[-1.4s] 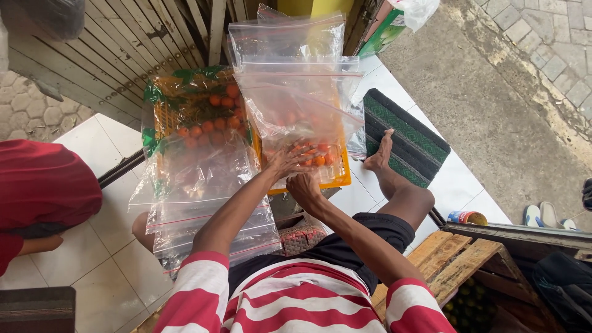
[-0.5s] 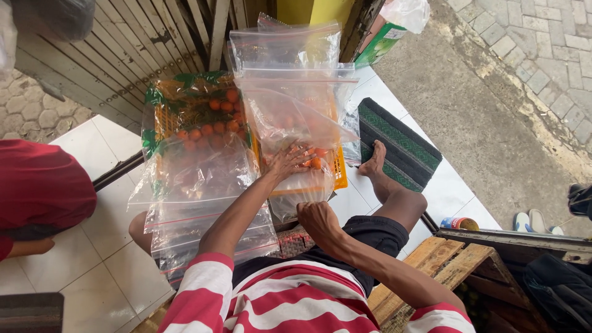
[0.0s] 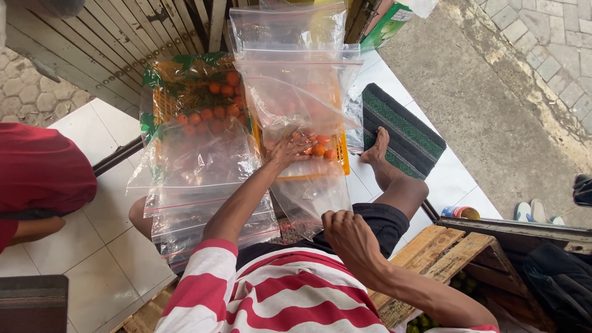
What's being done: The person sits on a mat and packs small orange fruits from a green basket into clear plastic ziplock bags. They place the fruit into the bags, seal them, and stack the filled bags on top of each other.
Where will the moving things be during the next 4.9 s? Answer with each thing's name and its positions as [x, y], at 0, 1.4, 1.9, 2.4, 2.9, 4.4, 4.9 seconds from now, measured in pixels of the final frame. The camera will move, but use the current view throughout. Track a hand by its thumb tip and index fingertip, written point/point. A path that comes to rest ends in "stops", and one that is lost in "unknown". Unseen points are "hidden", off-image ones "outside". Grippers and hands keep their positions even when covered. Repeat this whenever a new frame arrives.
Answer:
clear ziplock bag with red seal: [311, 192] [375, 183] [348, 187] [314, 178] [315, 187] [310, 169] [308, 154]
left hand: [285, 161]/[311, 158] [294, 233]/[315, 209] [288, 188]/[296, 169] [275, 173]/[290, 160] [293, 196]/[287, 172] [244, 150]/[244, 146] [245, 144]/[244, 138]
right hand: [341, 226]/[338, 221] [442, 114]/[450, 132] [384, 152]/[400, 138] [319, 207]/[318, 194] [321, 202]/[329, 207] [362, 162]/[365, 153] [371, 155]/[375, 146]

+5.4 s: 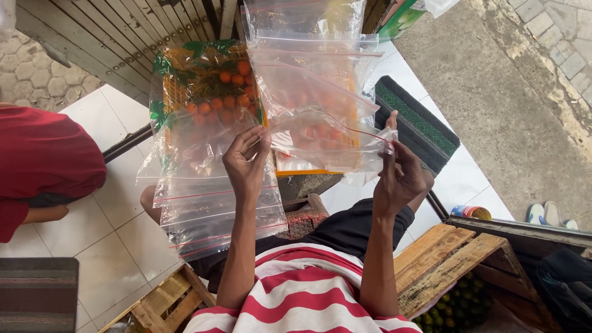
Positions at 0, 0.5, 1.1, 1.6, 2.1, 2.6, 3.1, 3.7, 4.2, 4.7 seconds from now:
clear ziplock bag with red seal: [326, 146] [323, 149] [322, 159] [306, 161] [331, 154] [315, 142] [309, 144] [315, 153] [308, 153] [313, 157]
left hand: [268, 134]/[262, 125] [260, 134]/[261, 130] [252, 141]/[257, 147] [237, 139]/[240, 145] [284, 161]/[274, 134] [262, 126]/[256, 121] [256, 130]/[253, 128] [256, 135]/[263, 138] [238, 127]/[234, 152] [231, 137]/[241, 152]
right hand: [390, 147]/[398, 140] [381, 148]/[385, 139] [386, 157]/[379, 148] [379, 169]/[374, 174] [404, 136]/[388, 121] [364, 140]/[375, 126] [364, 141]/[362, 136] [366, 152]/[363, 149] [376, 147]/[365, 147] [370, 164]/[359, 145]

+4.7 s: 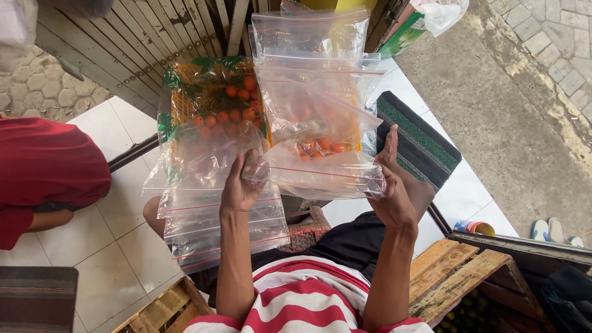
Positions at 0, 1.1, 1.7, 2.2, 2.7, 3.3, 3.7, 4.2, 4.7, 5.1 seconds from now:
clear ziplock bag with red seal: [316, 174] [319, 161] [322, 172] [314, 173] [325, 179] [324, 167] [316, 159] [318, 160] [323, 167] [319, 172]
left hand: [238, 154]/[246, 169] [282, 154]/[268, 143] [270, 151]/[279, 152] [254, 154]/[253, 172] [265, 162]/[266, 182] [283, 168]/[267, 156] [260, 159]/[259, 143] [271, 154]/[265, 139] [268, 150]/[276, 148] [261, 157]/[266, 158]
right hand: [372, 182]/[361, 163] [372, 165]/[374, 153] [368, 171]/[367, 161] [369, 174]/[359, 173] [390, 176]/[373, 175] [376, 171]/[384, 160] [368, 165]/[377, 159] [376, 165]/[378, 151] [380, 166]/[380, 151] [375, 179]/[368, 169]

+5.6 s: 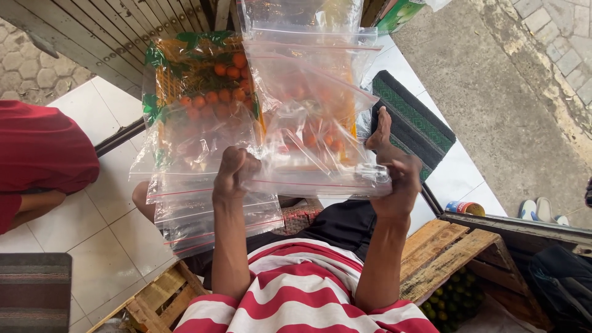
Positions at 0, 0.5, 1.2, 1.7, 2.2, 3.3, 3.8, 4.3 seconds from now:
clear ziplock bag with red seal: [316, 157] [316, 149] [323, 127] [318, 126] [328, 131] [318, 166] [312, 173] [318, 178]
left hand: [242, 149]/[235, 174] [276, 196]/[251, 166] [261, 141]/[245, 133] [268, 147]/[246, 135] [276, 146]/[267, 131] [255, 143]/[257, 154] [253, 154]/[245, 168] [260, 168]/[261, 176]
right hand: [389, 156]/[372, 161] [356, 195]/[392, 166] [388, 159]/[408, 148] [381, 155]/[404, 151] [401, 148]/[402, 140] [381, 163]/[369, 151] [378, 162]/[368, 162] [380, 178]/[378, 179]

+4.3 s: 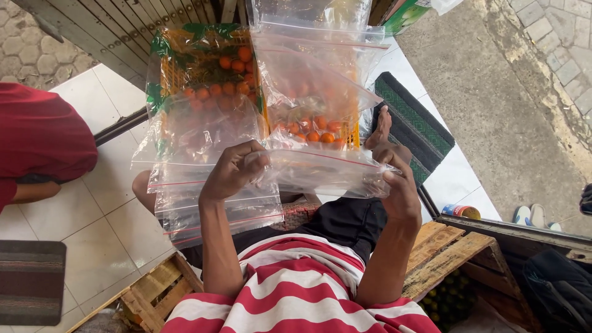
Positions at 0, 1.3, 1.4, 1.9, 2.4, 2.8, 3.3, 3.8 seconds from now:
clear ziplock bag with red seal: [322, 170] [317, 172] [320, 164] [325, 147] [334, 145] [320, 141] [313, 142] [313, 136]
left hand: [265, 158]/[265, 167] [246, 138]/[253, 135] [246, 135]/[254, 127] [285, 132]/[275, 127] [300, 158]/[307, 134] [297, 144]/[299, 136] [220, 108]/[223, 100] [209, 82]/[210, 77]
right hand: [384, 173]/[382, 173] [405, 169]/[376, 151] [400, 157]/[375, 144] [378, 140]/[379, 131] [366, 145]/[376, 138] [351, 131]/[355, 125] [347, 131]/[350, 126] [347, 128]/[352, 126]

